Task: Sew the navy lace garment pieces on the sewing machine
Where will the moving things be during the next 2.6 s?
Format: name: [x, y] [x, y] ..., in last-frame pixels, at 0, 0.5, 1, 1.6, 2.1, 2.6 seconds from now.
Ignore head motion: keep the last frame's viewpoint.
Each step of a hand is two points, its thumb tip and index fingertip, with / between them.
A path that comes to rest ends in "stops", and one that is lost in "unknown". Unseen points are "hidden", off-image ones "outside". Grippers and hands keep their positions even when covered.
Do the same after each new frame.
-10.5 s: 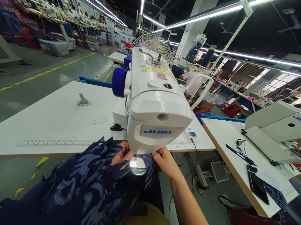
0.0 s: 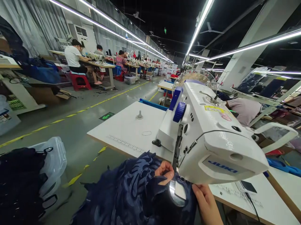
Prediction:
navy lace garment: [129, 193] [124, 202] [119, 206] [115, 207] [118, 211] [124, 194]
right hand: [194, 183]/[191, 181] [190, 182]/[188, 178] [193, 186]/[191, 184] [195, 224]/[188, 220] [143, 220]/[138, 218] outside

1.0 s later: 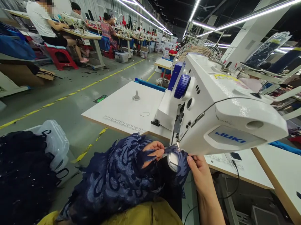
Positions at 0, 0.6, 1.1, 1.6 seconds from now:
navy lace garment: [122, 175] [119, 175] [122, 179] [125, 166]
left hand: [166, 149]/[164, 150] [163, 162]/[163, 166] [159, 166]/[160, 169] [169, 188]/[166, 202]
right hand: [189, 157]/[187, 155] [187, 183]/[182, 180] [145, 183]/[140, 182] [179, 199]/[173, 190]

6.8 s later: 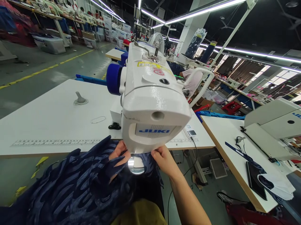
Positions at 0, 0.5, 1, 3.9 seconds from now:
navy lace garment: [87, 186] [85, 187] [76, 199] [59, 207]
left hand: [137, 151]/[134, 141] [137, 151]/[134, 143] [136, 151]/[132, 148] [122, 198]/[133, 203]
right hand: [152, 152]/[152, 149] [153, 152]/[152, 149] [151, 152]/[148, 147] [166, 208]/[171, 209]

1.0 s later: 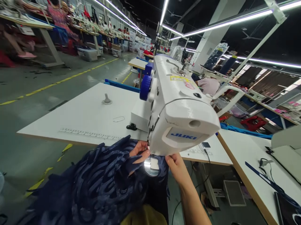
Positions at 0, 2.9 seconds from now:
navy lace garment: [101, 184] [93, 187]
left hand: [152, 152]/[148, 148] [141, 192]/[146, 201]
right hand: [165, 156]/[163, 150] [179, 214]/[183, 218]

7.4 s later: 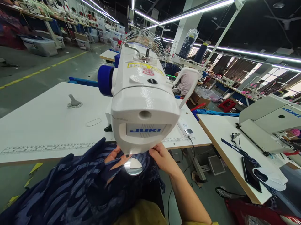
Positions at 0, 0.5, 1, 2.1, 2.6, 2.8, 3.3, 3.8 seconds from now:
navy lace garment: [82, 187] [81, 187] [79, 189] [67, 213] [58, 224] [51, 220] [63, 200] outside
right hand: [150, 151]/[148, 148] [148, 153]/[146, 148] [148, 153]/[147, 148] [147, 152]/[144, 146] [143, 153]/[142, 153] [143, 152]/[141, 147] [148, 154]/[147, 153] [165, 168]/[163, 167]

